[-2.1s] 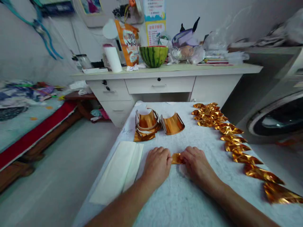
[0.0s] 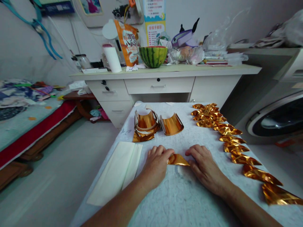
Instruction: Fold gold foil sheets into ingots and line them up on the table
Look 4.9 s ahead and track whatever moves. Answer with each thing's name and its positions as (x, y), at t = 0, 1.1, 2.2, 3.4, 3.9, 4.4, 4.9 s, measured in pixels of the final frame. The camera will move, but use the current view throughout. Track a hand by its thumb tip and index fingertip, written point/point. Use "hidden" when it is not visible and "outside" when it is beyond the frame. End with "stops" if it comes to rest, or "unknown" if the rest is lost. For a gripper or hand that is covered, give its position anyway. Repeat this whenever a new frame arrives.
gold foil ingot: (178, 160) (173, 160) (177, 156) (178, 158) (177, 159) (180, 162) (185, 161)
left hand: (165, 160)/(174, 155) (161, 159)/(173, 154) (169, 157)/(175, 153) (169, 155)/(176, 153) (167, 157)/(172, 151) (172, 154)/(172, 159) (176, 159)/(175, 158)
right hand: (191, 160)/(186, 158) (182, 166)/(176, 163) (187, 160)/(180, 155) (187, 157)/(183, 158) (187, 159)/(183, 160) (190, 161)/(190, 164) (195, 155)/(193, 157)

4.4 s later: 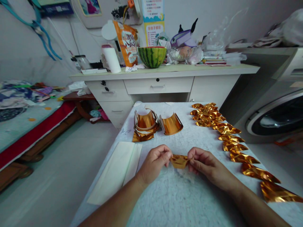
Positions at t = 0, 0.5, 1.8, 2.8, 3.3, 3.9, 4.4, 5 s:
gold foil ingot: (179, 161) (184, 160) (185, 166) (184, 160) (185, 155) (225, 136) (211, 131) (210, 131)
left hand: (171, 153)/(171, 158) (175, 158)/(175, 157) (180, 169)/(174, 165) (170, 165)/(178, 167) (177, 167)/(182, 154) (175, 169)/(181, 153) (175, 170)/(182, 157) (176, 170)/(182, 165)
right hand: (189, 160)/(189, 163) (194, 154)/(192, 156) (193, 166)/(194, 166) (190, 153)/(193, 157) (192, 151)/(194, 152) (224, 135)/(221, 132) (217, 137)/(217, 133) (208, 141)/(205, 137)

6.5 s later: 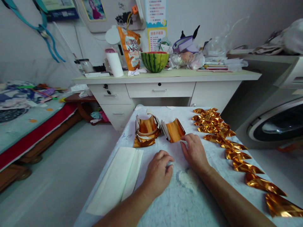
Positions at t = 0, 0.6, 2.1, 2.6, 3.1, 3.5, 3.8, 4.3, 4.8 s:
gold foil sheet: (175, 131) (174, 131) (184, 156) (186, 153) (184, 170) (186, 173) (184, 168) stops
left hand: (170, 167)/(175, 162) (177, 185)/(180, 175) (172, 154)/(176, 148) (165, 150)/(171, 148) (171, 161)/(177, 168) (184, 165)/(180, 164) (175, 164)/(173, 169) (172, 171)/(174, 169) (172, 168)/(175, 164)
right hand: (182, 142)/(180, 140) (180, 134)/(184, 141) (198, 150)/(199, 155) (207, 156)/(204, 156) (199, 173)/(192, 174) (191, 164)/(194, 171) (190, 161)/(190, 161) (194, 168)/(196, 171) (195, 169)/(197, 172)

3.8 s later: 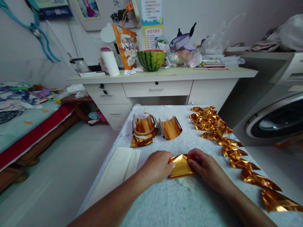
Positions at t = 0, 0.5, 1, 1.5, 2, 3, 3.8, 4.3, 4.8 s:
left hand: (172, 163)/(171, 168) (169, 170)/(172, 168) (169, 167)/(173, 163) (171, 165)/(175, 166) (171, 165)/(174, 168) (169, 163)/(175, 165) (169, 162)/(170, 160) (165, 163)/(170, 161) (165, 163)/(171, 158)
right hand: (188, 159)/(188, 160) (191, 166)/(193, 169) (193, 168)/(194, 171) (194, 170)/(189, 171) (195, 172)/(188, 175) (197, 173)/(192, 178) (195, 172)/(191, 176) (192, 168)/(186, 171) (190, 169)/(185, 171)

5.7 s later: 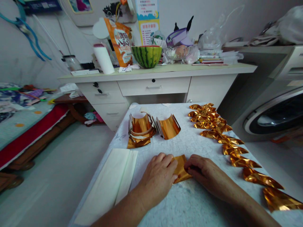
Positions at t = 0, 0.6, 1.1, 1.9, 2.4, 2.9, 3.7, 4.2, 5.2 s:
gold foil sheet: (180, 168) (180, 169) (178, 169) (179, 168) (178, 172) (177, 176) (177, 173) stops
left hand: (177, 176)/(179, 167) (176, 176)/(178, 165) (174, 175)/(172, 162) (172, 176)/(176, 162) (167, 181)/(172, 171) (174, 191)/(173, 194) (166, 173)/(171, 168) stops
right hand: (188, 168)/(185, 172) (188, 168)/(184, 171) (189, 168)/(180, 165) (189, 169)/(187, 163) (187, 169)/(184, 172) (189, 183)/(191, 186) (188, 172)/(185, 175) (188, 171)/(185, 174) (187, 168)/(183, 170)

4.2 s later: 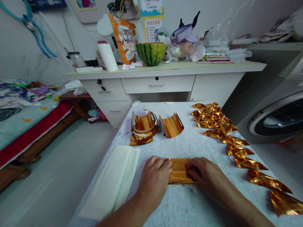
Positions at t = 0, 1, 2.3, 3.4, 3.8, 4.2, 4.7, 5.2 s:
gold foil sheet: (179, 171) (178, 170) (179, 171) (177, 162) (175, 161) (177, 156) (174, 162) (176, 162)
left hand: (168, 169)/(172, 163) (168, 171)/(173, 164) (163, 183)/(173, 164) (169, 169)/(176, 168) (163, 168)/(166, 174) (166, 168)/(172, 169) (170, 174)/(173, 176) (168, 168)/(170, 173)
right hand: (190, 170)/(187, 173) (190, 167)/(185, 169) (202, 176)/(196, 159) (190, 166)/(185, 169) (191, 168)/(186, 171) (190, 164)/(188, 169) (188, 170)/(184, 173) (188, 164)/(186, 169)

